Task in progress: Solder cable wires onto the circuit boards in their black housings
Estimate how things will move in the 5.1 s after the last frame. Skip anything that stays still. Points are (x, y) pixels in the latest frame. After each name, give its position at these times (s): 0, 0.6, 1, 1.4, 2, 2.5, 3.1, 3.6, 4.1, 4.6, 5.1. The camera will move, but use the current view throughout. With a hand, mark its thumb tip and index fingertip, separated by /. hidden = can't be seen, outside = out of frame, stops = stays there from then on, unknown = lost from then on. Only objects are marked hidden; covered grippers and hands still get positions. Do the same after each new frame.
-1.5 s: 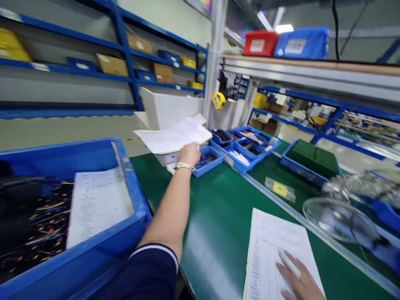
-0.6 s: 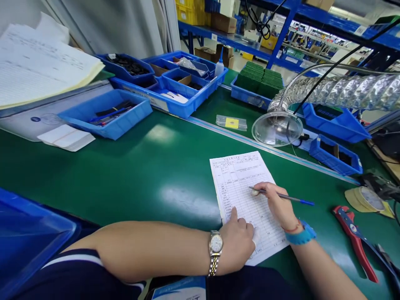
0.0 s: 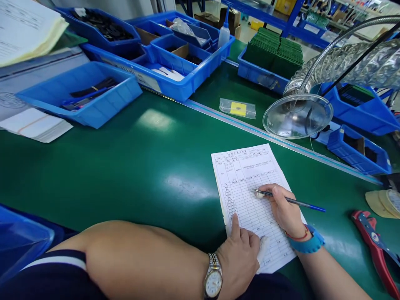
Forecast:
pen with blue cap: (291, 201) (289, 201) (290, 202) (290, 206) (293, 214) (290, 215) (294, 210) (290, 217) (290, 218) (302, 202) (302, 207)
left hand: (257, 263)/(262, 242) (259, 265)/(260, 239) (254, 267)/(255, 248) (250, 250)/(252, 230) (250, 247)/(253, 223) (252, 246)/(252, 225) (248, 249)/(253, 225) (249, 250)/(253, 226) (250, 250)/(252, 228) (255, 265)/(255, 236) (257, 266)/(252, 239)
right hand: (274, 189)/(260, 190) (272, 189)/(259, 190) (270, 191)/(260, 192) (257, 206)/(264, 210) (256, 203)/(267, 215) (254, 203)/(265, 217) (256, 202)/(268, 214) (254, 204)/(264, 216) (255, 204)/(265, 217) (269, 197)/(279, 205) (268, 197)/(280, 210)

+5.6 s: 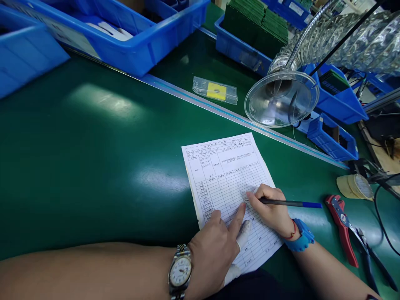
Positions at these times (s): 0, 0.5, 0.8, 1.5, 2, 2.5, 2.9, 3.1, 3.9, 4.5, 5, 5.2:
left hand: (240, 269)/(235, 234) (239, 271)/(236, 233) (239, 270)/(235, 234) (237, 271)/(233, 236) (237, 271)/(231, 237) (239, 270)/(228, 239) (245, 268)/(236, 234) (246, 268)/(236, 235) (243, 267)/(232, 237) stops

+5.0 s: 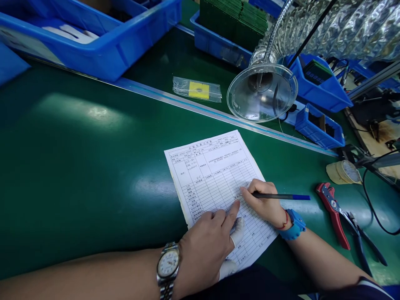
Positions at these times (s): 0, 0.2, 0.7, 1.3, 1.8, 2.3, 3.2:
pen with blue cap: (274, 196) (275, 196) (275, 197) (282, 184) (280, 188) stops
left hand: (237, 266)/(226, 236) (237, 266)/(225, 235) (237, 266)/(225, 236) (238, 266)/(234, 228) (236, 267)/(237, 225) (236, 267)/(234, 228) (235, 268)/(234, 229)

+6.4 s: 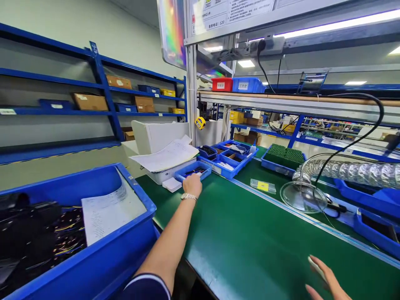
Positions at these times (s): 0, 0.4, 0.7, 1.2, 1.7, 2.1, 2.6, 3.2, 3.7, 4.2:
left hand: (205, 180)/(203, 179) (242, 205)/(245, 194) outside outside/(322, 295) outside/(322, 274) (313, 271)/(303, 249) (312, 260)/(310, 277) (315, 268)/(322, 293) (308, 255)/(297, 253) (303, 236)/(300, 236)

